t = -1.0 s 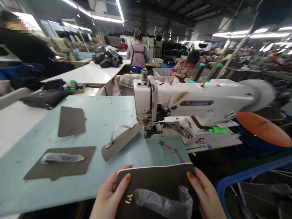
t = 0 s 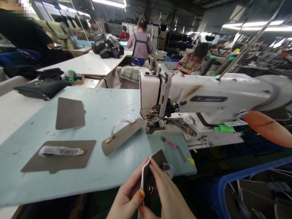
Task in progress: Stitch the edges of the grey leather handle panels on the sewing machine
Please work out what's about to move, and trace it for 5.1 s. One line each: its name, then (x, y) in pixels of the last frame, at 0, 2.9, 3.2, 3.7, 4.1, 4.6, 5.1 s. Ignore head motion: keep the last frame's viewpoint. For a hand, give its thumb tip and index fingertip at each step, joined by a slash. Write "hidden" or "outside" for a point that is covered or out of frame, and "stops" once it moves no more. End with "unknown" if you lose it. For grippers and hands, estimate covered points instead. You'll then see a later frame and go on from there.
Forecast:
grey leather panel with plastic-wrapped handle: (153, 182) (138, 182) (128, 180) (138, 198) (143, 200) (141, 195) (144, 197)
plain grey leather backing panel: hidden (118, 164) (112, 162) hidden hidden hidden hidden
right hand: (147, 201)/(150, 164) (158, 169)/(151, 171) (145, 166)/(143, 158) (159, 181)/(155, 188) (167, 187)/(164, 194) (143, 176)/(139, 180) (144, 174)/(142, 183)

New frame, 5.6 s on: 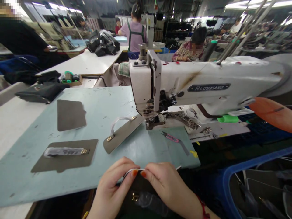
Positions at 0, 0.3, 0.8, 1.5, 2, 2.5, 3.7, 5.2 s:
grey leather panel with plastic-wrapped handle: (144, 195) (140, 196) (138, 186) (126, 127) (132, 127) (132, 126) (130, 123) (130, 140)
left hand: (136, 170)/(141, 174) (131, 168)/(132, 177) (116, 156)/(115, 163) (125, 127)/(121, 122) (133, 116)/(132, 111) (133, 119)/(133, 116) (135, 124)/(134, 125) (151, 138)/(156, 149)
right hand: (143, 170)/(150, 184) (133, 175)/(142, 176) (158, 168)/(165, 177) (144, 136)/(143, 143) (147, 125)/(142, 137) (147, 124)/(143, 134) (145, 122)/(137, 134) (150, 124)/(154, 135)

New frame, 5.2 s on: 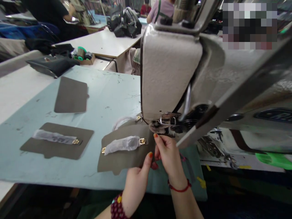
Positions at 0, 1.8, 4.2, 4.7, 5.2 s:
grey leather panel with plastic-wrapped handle: (125, 148) (129, 142) (115, 134) (118, 133) (120, 128)
right hand: (156, 136)/(156, 151) (168, 151)/(163, 147) (150, 145)/(143, 153) (151, 141)/(143, 152) (152, 132)/(144, 143)

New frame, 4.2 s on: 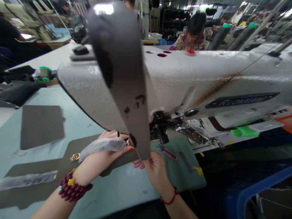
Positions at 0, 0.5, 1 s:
grey leather panel with plastic-wrapped handle: (100, 153) (104, 151) (105, 145)
right hand: (140, 152)/(135, 163) (140, 148)/(135, 162) (139, 139)/(135, 152)

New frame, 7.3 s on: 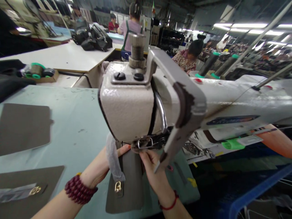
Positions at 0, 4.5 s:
grey leather panel with plastic-wrapped handle: (127, 176) (125, 170)
left hand: (129, 145)/(129, 135) (130, 146)/(133, 141)

